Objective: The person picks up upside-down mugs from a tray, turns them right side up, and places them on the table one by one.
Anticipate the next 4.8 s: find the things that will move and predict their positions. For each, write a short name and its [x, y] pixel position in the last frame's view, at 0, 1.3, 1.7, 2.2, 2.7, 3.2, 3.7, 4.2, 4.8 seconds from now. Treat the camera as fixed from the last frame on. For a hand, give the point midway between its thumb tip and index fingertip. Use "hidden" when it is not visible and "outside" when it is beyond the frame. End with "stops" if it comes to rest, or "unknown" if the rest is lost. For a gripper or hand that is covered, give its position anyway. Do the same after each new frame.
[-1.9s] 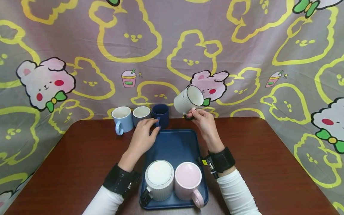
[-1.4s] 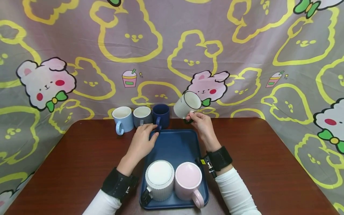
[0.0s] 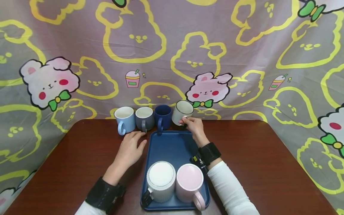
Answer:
left hand: [139, 136] [128, 140] [125, 141] [122, 141] [119, 142] [121, 140] [125, 138] [127, 137] unknown
right hand: [174, 118] [172, 119] [172, 120] [170, 121] [170, 122] [177, 121] [181, 122] [184, 135] [188, 153]

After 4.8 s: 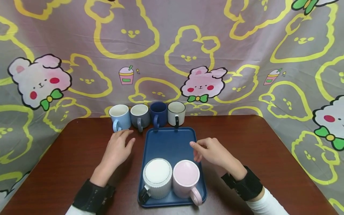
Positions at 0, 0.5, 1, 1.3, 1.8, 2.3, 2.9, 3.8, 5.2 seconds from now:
pink mug: [186, 179] [186, 179] [186, 179] [186, 179] [186, 178] [186, 177] [184, 174] [184, 169] [184, 151]
right hand: [184, 149] [188, 166] [191, 183] [190, 189] [187, 193] [189, 187] [186, 182] [185, 175] [188, 154]

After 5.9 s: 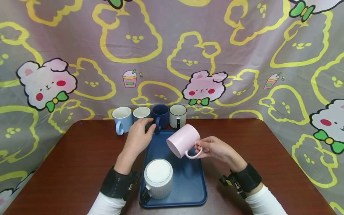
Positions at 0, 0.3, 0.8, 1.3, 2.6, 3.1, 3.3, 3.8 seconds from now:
pink mug: [183, 141] [182, 136] [180, 127] [180, 120] [185, 104] [184, 102] [185, 101] [185, 100]
left hand: [148, 121] [148, 119] [150, 115] [155, 111] [175, 116] [176, 113] [176, 112] [178, 109]
right hand: [186, 144] [185, 140] [183, 132] [183, 126] [185, 114] stops

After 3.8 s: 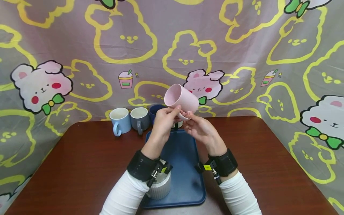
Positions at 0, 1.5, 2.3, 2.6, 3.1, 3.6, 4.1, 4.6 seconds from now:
pink mug: [182, 99] [184, 98] [186, 98] [188, 99] [192, 102] [195, 105] [195, 108] [194, 110]
left hand: [174, 109] [178, 105] [182, 104] [184, 104] [188, 107] [191, 109] [190, 111] [188, 113]
right hand: [180, 113] [180, 114] [187, 122] [190, 127] [196, 132] [202, 133] [205, 133] [211, 135]

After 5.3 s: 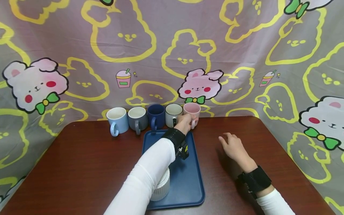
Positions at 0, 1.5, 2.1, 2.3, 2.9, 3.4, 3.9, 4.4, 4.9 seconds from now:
left hand: [186, 116] [183, 122] [174, 122] [168, 120] [154, 122] [144, 130] [141, 138] [141, 147] [137, 157]
right hand: [213, 135] [216, 135] [209, 135] [208, 135] [203, 135] [199, 135] [194, 134] [190, 134] [187, 133]

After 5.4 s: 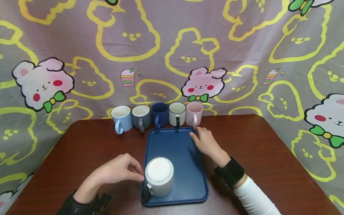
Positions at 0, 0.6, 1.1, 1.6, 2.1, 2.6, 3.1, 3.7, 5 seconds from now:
white ribbed mug: [159, 177] [159, 177] [160, 177] [161, 175] [162, 174] [164, 165] [162, 150] [158, 136] [163, 113]
left hand: [139, 174] [142, 185] [143, 188] [143, 185] [144, 183] [149, 173] [148, 160] [146, 147] [153, 125]
right hand: [184, 130] [181, 130] [177, 131] [174, 132] [175, 131] [176, 130] [177, 130] [173, 130] [163, 130]

